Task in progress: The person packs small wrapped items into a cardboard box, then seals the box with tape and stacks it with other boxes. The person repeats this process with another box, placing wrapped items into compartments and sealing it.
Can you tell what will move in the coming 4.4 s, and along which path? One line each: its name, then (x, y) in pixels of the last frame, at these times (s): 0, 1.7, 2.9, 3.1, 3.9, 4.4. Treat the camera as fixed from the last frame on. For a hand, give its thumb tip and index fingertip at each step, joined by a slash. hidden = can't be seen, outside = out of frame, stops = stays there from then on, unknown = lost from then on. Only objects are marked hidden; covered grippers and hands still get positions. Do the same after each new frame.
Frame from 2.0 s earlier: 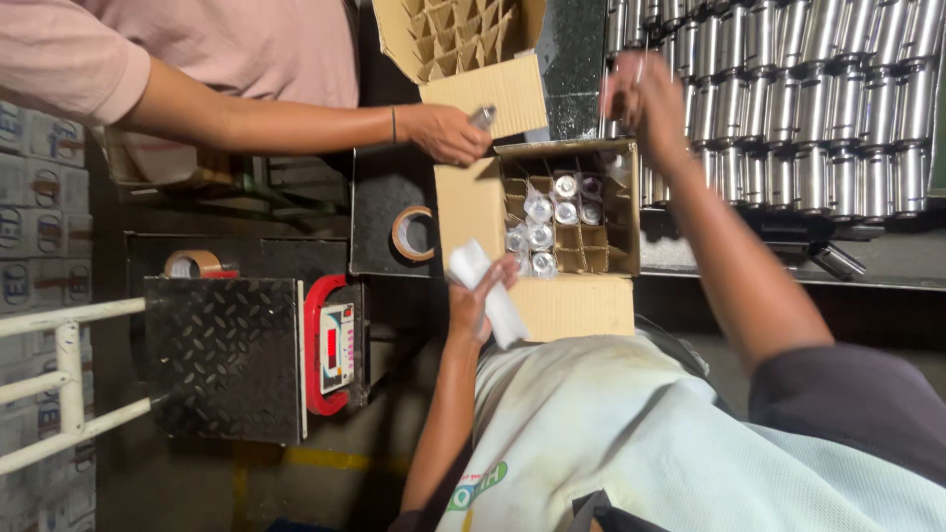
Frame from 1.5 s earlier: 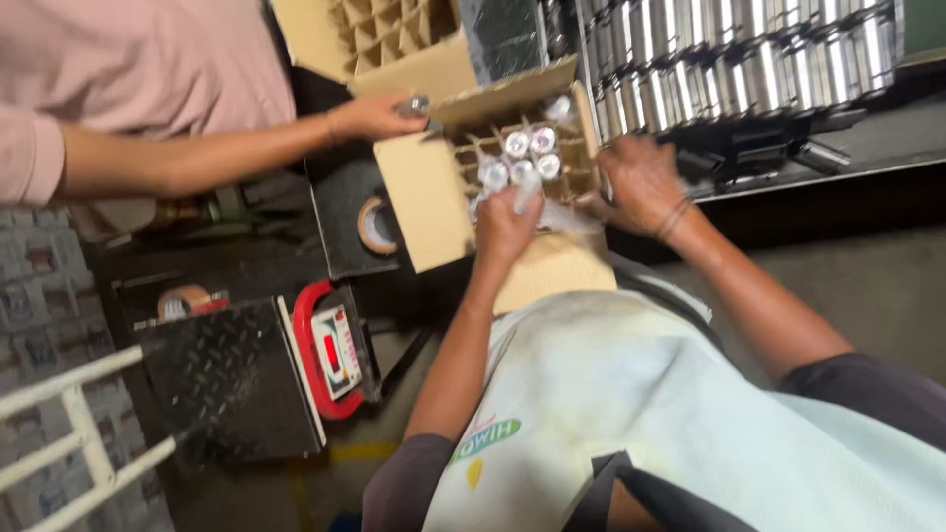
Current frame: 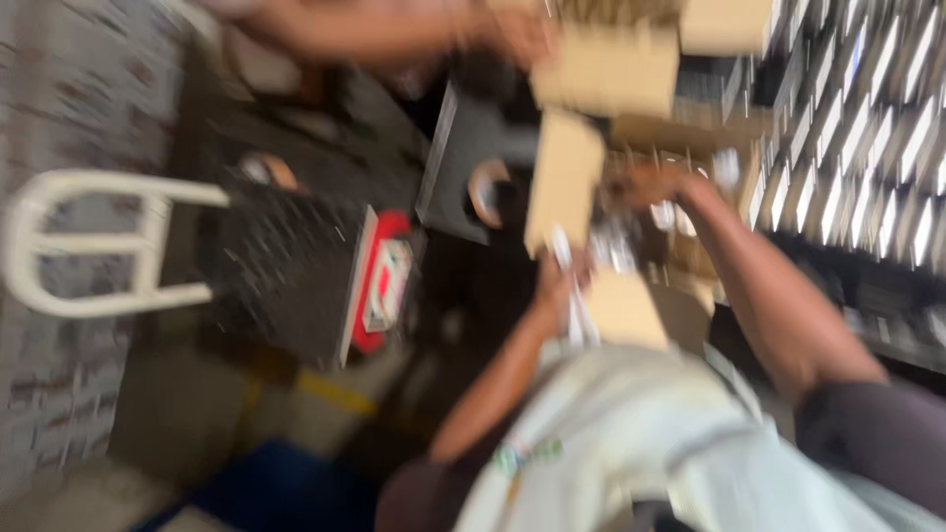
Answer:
bunch of clear plastic bags: (571, 288) (697, 203) (620, 271) (687, 279) (663, 259) (597, 280)
steel bottle: hidden (734, 242) hidden hidden hidden (658, 262)
left hand: (585, 250)/(582, 254) (700, 231)/(691, 222) (659, 251)/(664, 248) (686, 265)/(686, 252) (686, 253)/(688, 251) (620, 254)/(624, 247)
right hand: (601, 203)/(601, 178) (759, 269)/(750, 247) (705, 260)/(708, 258) (705, 295)/(728, 254) (715, 273)/(703, 257) (696, 250)/(702, 244)

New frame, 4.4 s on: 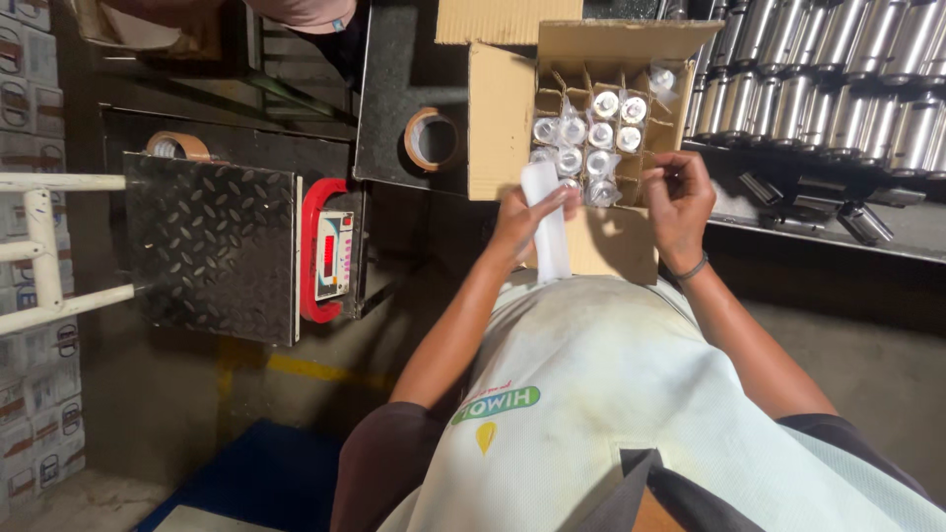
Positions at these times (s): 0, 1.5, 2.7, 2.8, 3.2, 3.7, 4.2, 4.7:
bunch of clear plastic bags: (547, 219) (624, 176) (577, 190) (590, 180) (621, 182) (622, 159) (613, 179) (561, 206)
steel bottle: hidden (642, 169) (624, 187) (623, 189) (622, 192) stops
steel bottle: hidden hidden hidden hidden hidden (877, 85) (667, 189) (630, 171)
left hand: (566, 190)/(569, 181) (651, 193)/(653, 179) (602, 175)/(608, 167) (601, 156)/(610, 147) (617, 171)/(607, 182) (624, 167)/(608, 168) (643, 158)/(648, 167) (593, 193)/(594, 181)
right hand: (637, 175)/(642, 167) (666, 195)/(668, 173) (620, 200)/(629, 177) (636, 174)/(646, 160) (649, 197)/(666, 178) (873, 62)/(898, 67) (687, 188)/(657, 184) (628, 217)/(659, 171)

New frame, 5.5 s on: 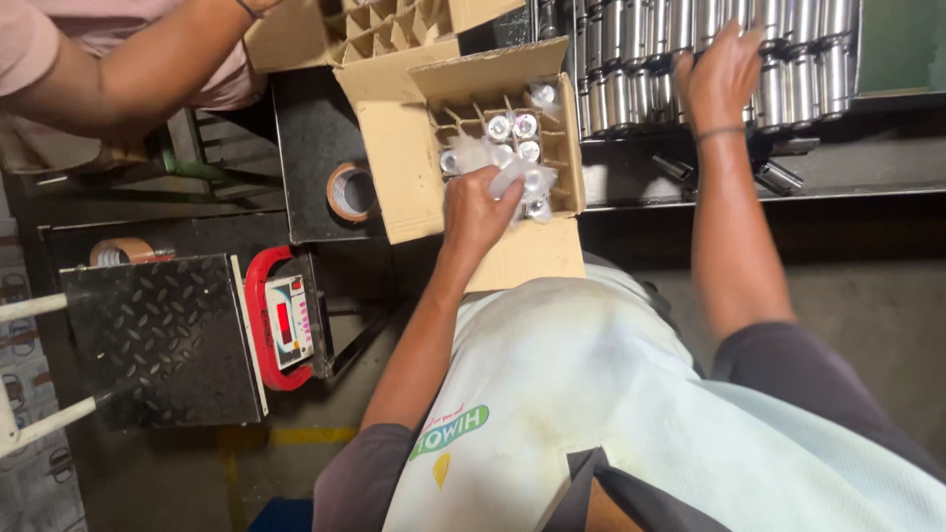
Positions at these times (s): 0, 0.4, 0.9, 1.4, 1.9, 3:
bunch of clear plastic bags: (506, 177) (520, 161) (450, 252) (459, 225) (533, 206) (505, 150)
steel bottle: (730, 37) (568, 176) (465, 128) (445, 136) stops
left hand: (521, 179)/(506, 183) (535, 168)/(533, 174) (440, 202)/(453, 217) (448, 196)/(452, 188) (518, 179)/(522, 201) (500, 162)/(496, 170)
right hand: (684, 58)/(718, 46) (603, 183)/(594, 173) (479, 148)/(478, 123) (462, 156)/(466, 131) (541, 172)/(531, 139) (652, 41)/(644, 68)

